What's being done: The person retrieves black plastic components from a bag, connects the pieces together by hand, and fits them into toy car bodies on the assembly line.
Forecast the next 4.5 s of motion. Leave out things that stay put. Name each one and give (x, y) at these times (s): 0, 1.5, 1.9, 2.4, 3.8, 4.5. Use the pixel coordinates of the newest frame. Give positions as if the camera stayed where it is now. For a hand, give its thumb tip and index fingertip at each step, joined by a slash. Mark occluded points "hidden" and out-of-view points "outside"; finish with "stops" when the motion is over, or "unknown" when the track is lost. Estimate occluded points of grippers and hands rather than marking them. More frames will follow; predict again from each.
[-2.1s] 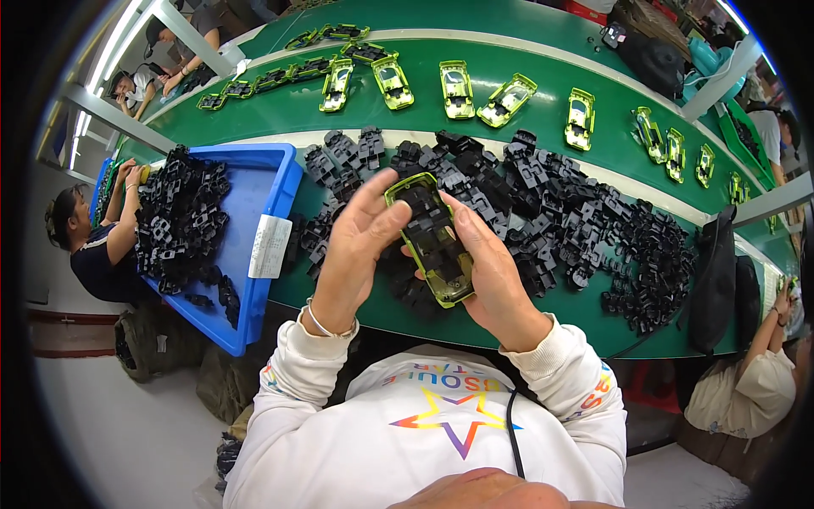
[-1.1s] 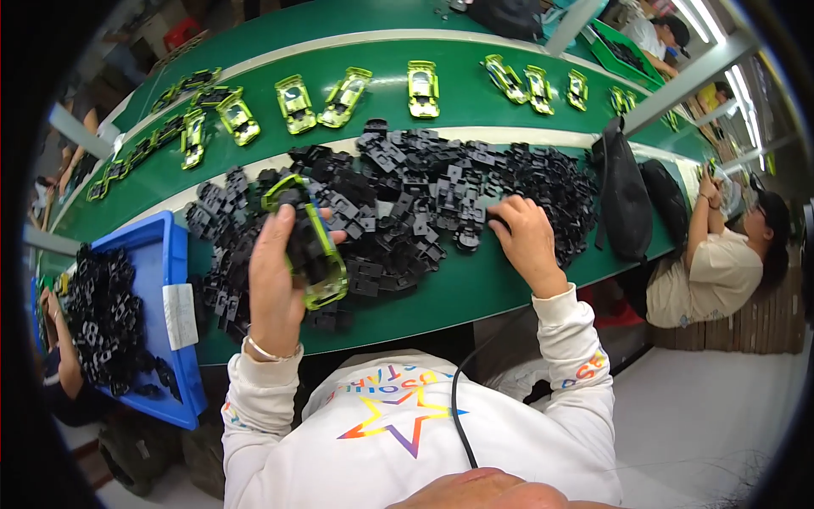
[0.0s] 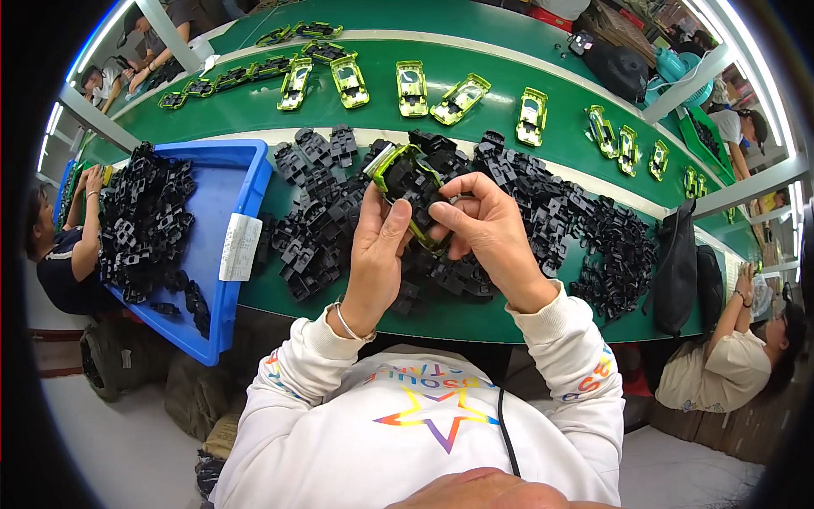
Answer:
lime green toy car body: (410, 197) (245, 78) (342, 26) (367, 40) stops
lime green toy car body: (295, 83) (295, 83) (295, 83) (295, 83) (393, 129) (410, 159)
black plastic car interior piece: hidden hidden hidden hidden (474, 125) (424, 144)
left hand: (394, 201)/(405, 174) (282, 83)/(280, 77) (363, 31)/(355, 40) (324, 41)/(321, 43) (367, 96)/(407, 110) (381, 142)/(414, 126)
right hand: (439, 206)/(442, 194) (471, 145)/(460, 143) (565, 182)/(557, 179) (588, 183)/(580, 180) (495, 109)/(466, 116) (430, 159)/(428, 124)

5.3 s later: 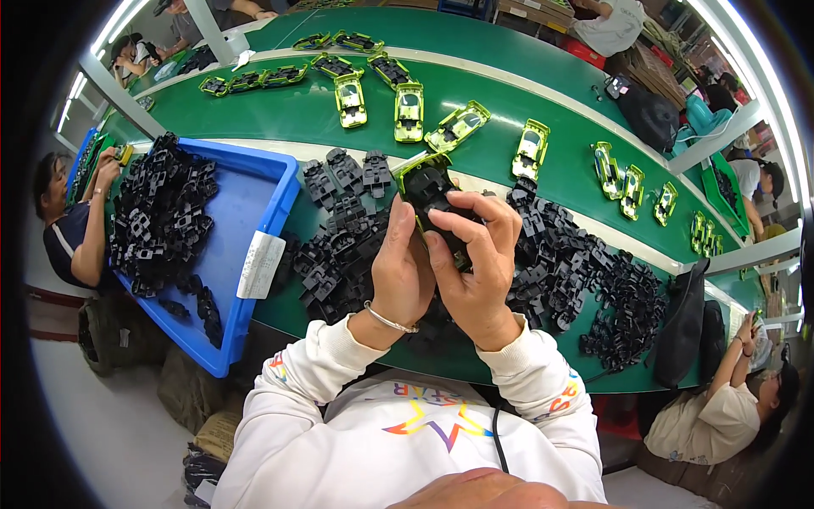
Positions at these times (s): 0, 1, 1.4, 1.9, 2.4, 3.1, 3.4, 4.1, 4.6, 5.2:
lime green toy car body: (435, 207) (460, 228) (472, 233) (478, 229) (493, 229) (490, 232) (522, 247) (475, 157) (301, 105) (299, 101)
lime green toy car body: (350, 99) (350, 99) (350, 99) (350, 99) (350, 99) (350, 99) (350, 99) (350, 99) (350, 99) (352, 71)
black plastic car interior piece: (439, 206) (458, 220) (468, 225) (463, 223) (467, 222) (465, 212) (493, 227) (518, 156) (304, 104) (299, 101)
left hand: (391, 204)/(439, 184) (464, 239)/(449, 192) (463, 250)/(439, 192) (408, 205)/(441, 189) (401, 209)/(442, 191) (440, 212)/(441, 188) (461, 222)/(454, 192) (413, 135)/(394, 131) (291, 98)/(282, 104) (346, 92)/(322, 87)
right hand: (435, 236)/(440, 212) (493, 226)/(506, 178) (466, 219)/(459, 189) (458, 265)/(459, 212) (464, 271)/(479, 216) (461, 270)/(458, 224) (491, 213)/(486, 186) (487, 159)/(470, 146) (576, 257)/(565, 246) (521, 252)/(525, 220)

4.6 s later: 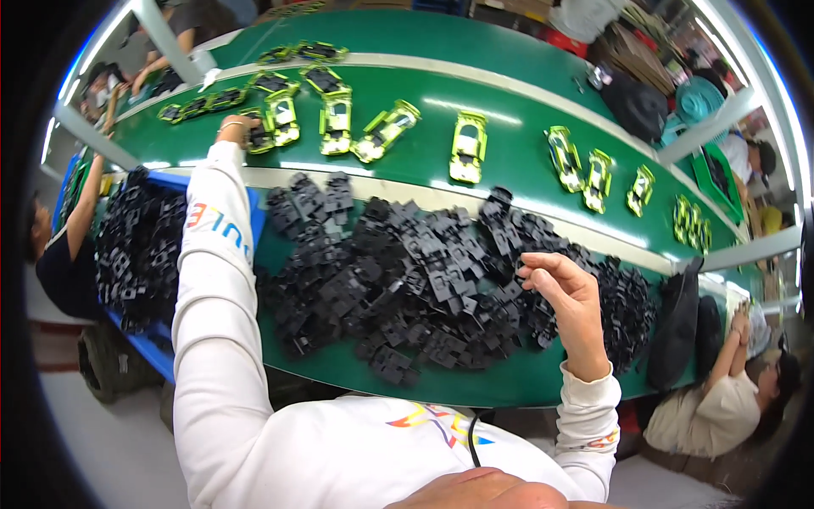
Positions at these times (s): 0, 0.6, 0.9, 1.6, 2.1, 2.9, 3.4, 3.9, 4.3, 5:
lime green toy car body: (257, 131) (226, 144) stops
lime green toy car body: (284, 117) (279, 99) (270, 101) (295, 187) (339, 228) (375, 255) (402, 238) (400, 235) (417, 262) (424, 277)
black plastic car interior piece: (257, 131) (226, 144) stops
black plastic car interior piece: hidden hidden (481, 264) (474, 266) (487, 230) (412, 231) (405, 231) (397, 227) (414, 248) (424, 266)
left hand: (259, 119)/(251, 125) (307, 109)/(284, 106) (297, 115)/(285, 114) (264, 104)/(281, 97) (376, 195)/(371, 159) (368, 216)/(395, 182) (380, 233)/(399, 194) (397, 228)/(402, 203) (410, 234)/(410, 199) (420, 247)/(416, 203)
right hand: (537, 273)/(525, 261) (482, 269)/(483, 234) (480, 273)/(483, 249) (473, 278)/(481, 241) (503, 230)/(497, 206) (421, 263)/(448, 202) (413, 263)/(436, 214) (415, 278)/(417, 230) (437, 210)/(444, 176) (422, 206)/(409, 201)

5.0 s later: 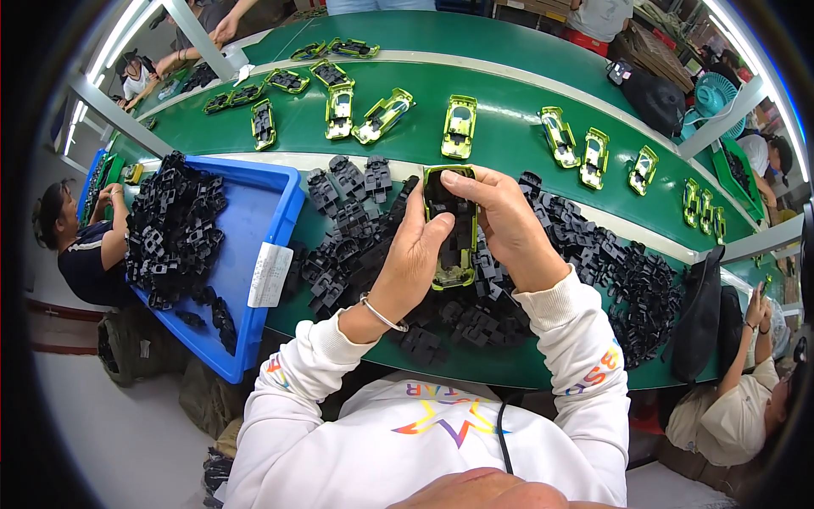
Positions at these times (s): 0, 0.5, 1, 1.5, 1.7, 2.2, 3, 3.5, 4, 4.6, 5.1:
lime green toy car body: (450, 227) (455, 220) (296, 142) (282, 113) stops
lime green toy car body: (340, 111) (340, 111) (340, 111) (340, 111) (340, 111) (324, 95) (377, 131) (391, 176) (453, 209) stops
black plastic car interior piece: (450, 216) (453, 209) (296, 136) (282, 112) stops
black plastic car interior piece: hidden hidden hidden hidden hidden hidden (522, 201) (531, 205) (472, 201) (453, 199) (449, 201)
left hand: (446, 215)/(441, 179) (452, 203)/(451, 176) (350, 123)/(351, 120) (280, 114)/(268, 121) (268, 112)/(263, 118) (312, 106)/(299, 109) (317, 105)/(353, 111) (381, 126)/(418, 140) (415, 164)/(453, 154) (405, 188)/(447, 171) (403, 192)/(449, 177)
right hand: (447, 176)/(435, 174) (467, 160)/(442, 171) (520, 198)/(503, 185) (619, 259)/(604, 243) (618, 251)/(601, 236) (596, 247)/(580, 233) (514, 207)/(520, 176) (533, 227)/(542, 195) (472, 217)/(490, 185) (454, 223)/(472, 199) (450, 241)/(465, 210)

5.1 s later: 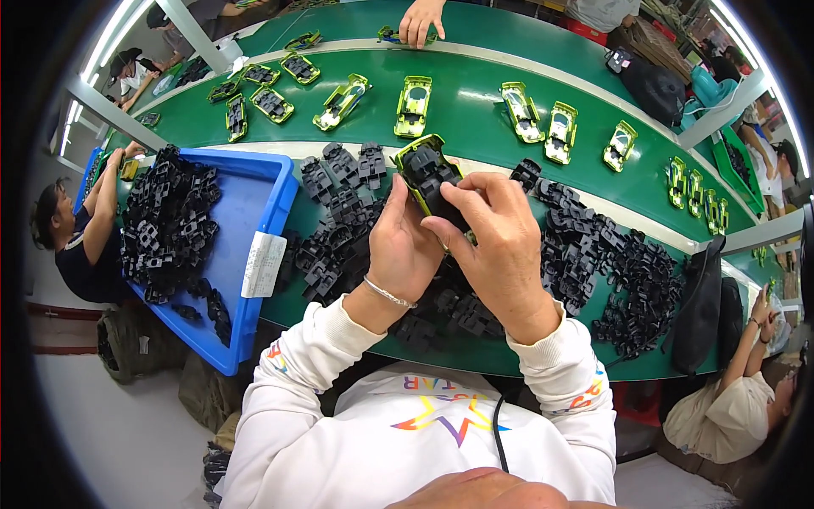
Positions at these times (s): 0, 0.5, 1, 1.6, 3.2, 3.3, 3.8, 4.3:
lime green toy car body: (434, 188) (425, 205) (450, 227) (413, 160) (440, 73) stops
lime green toy car body: (341, 102) (341, 102) (341, 102) (341, 102) (321, 100) (332, 98) (318, 81) (383, 128)
black plastic car interior piece: (435, 183) (425, 193) (452, 215) (414, 154) (440, 73) stops
left hand: (390, 176)/(437, 160) (405, 175)/(421, 160) (451, 203)/(428, 158) (404, 131)/(414, 120) (337, 95)/(322, 77) (337, 108)/(319, 90) (338, 71)/(313, 76) (388, 153)/(375, 112)
right hand: (439, 224)/(452, 192) (458, 224)/(455, 195) (458, 177)/(446, 167) (443, 184)/(448, 157) (610, 253)/(601, 238) (606, 247)/(598, 232) (562, 212)/(554, 200) (543, 216)/(539, 204)

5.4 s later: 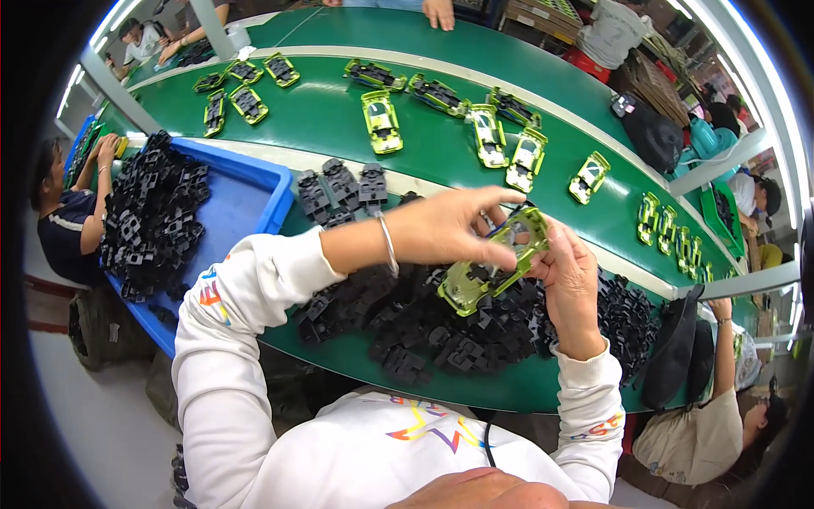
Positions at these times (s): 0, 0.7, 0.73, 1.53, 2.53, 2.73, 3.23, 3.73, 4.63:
lime green toy car body: (493, 260) (586, 316) (584, 315) (559, 315) (607, 234) stops
lime green toy car body: (382, 121) (382, 121) (382, 121) (380, 124) (442, 289) (433, 280) (527, 308) (502, 297) (492, 295)
black plastic car interior piece: hidden hidden hidden hidden hidden hidden (620, 282) (502, 272) (489, 289)
left hand: (503, 253)/(515, 192) (438, 105)/(431, 85) (440, 107)/(434, 87) (360, 119)/(342, 122) (351, 184)/(396, 204) (344, 192)/(391, 198) (434, 212)/(462, 212) (463, 256)/(475, 225) (469, 286)/(480, 233)
right hand: (556, 227)/(533, 217) (631, 298)/(616, 284) (631, 297)/(616, 283) (611, 288)/(592, 272) (638, 238)/(641, 242) (604, 275)/(612, 259) (617, 303)/(636, 276) (507, 319)/(526, 281) (490, 337)/(515, 301)

